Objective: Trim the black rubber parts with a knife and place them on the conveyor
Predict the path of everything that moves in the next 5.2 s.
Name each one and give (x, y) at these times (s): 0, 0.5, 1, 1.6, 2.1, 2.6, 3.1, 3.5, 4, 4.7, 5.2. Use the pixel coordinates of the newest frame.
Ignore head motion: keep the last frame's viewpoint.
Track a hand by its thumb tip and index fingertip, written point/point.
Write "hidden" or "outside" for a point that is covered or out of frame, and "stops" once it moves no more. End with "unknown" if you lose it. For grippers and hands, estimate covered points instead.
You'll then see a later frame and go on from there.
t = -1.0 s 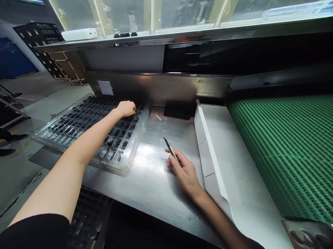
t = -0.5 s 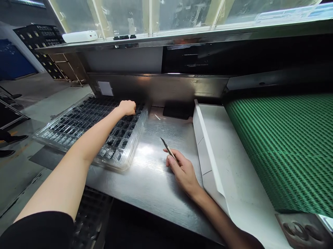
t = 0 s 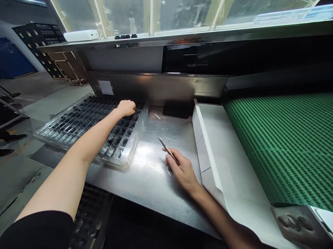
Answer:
utility knife with cream handle: (168, 151) (168, 152) (167, 153) (166, 153) (166, 154) (164, 155) (163, 157) (162, 158) stops
right hand: (167, 155)/(162, 151) (167, 155)/(162, 152) (166, 156)/(162, 153) (166, 157)/(161, 154) (166, 157)/(161, 154) (165, 158)/(160, 155) (164, 160)/(159, 157) (162, 161)/(157, 158) stops

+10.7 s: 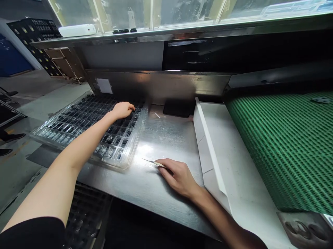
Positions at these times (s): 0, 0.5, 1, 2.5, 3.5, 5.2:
left hand: (130, 110)/(134, 110) (130, 110)/(134, 110) (129, 111)/(133, 111) (130, 110)/(134, 109) (252, 86)/(245, 82) outside

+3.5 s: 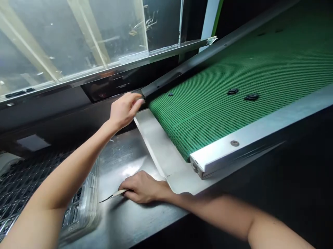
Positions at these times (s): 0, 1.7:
left hand: (141, 100)/(141, 97) (231, 79)/(215, 87)

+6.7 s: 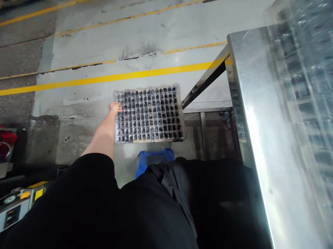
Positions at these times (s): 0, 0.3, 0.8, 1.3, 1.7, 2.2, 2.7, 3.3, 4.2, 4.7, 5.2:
left hand: (121, 101)/(121, 103) (122, 99)/(121, 101) (124, 69)/(123, 67) unknown

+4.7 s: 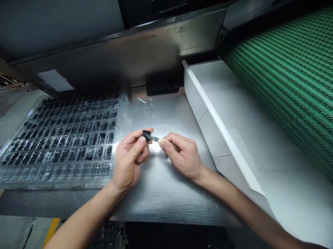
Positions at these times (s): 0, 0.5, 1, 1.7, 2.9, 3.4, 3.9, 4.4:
utility knife with cream handle: (161, 141) (160, 141) (159, 142) (159, 142) (165, 141) (158, 150) (177, 131) (178, 132)
small black rubber part: (147, 136) (142, 134) (146, 137) (146, 137) (145, 136) (145, 139) (144, 144) (146, 145)
small black rubber part: hidden hidden hidden hidden (143, 151) (148, 152) (156, 143) (158, 142)
left hand: (145, 135)/(151, 129) (142, 135)/(148, 129) (145, 136)/(151, 131) (145, 137)/(150, 131) (144, 135)/(150, 135) (144, 137)/(151, 137) (143, 139)/(149, 138) (157, 143)/(158, 138)
right hand: (159, 141)/(163, 149) (160, 141)/(163, 148) (158, 142)/(163, 150) (158, 142)/(165, 152) (163, 142)/(163, 148) (152, 152)/(147, 147) (158, 141)/(160, 142) (160, 139)/(162, 142)

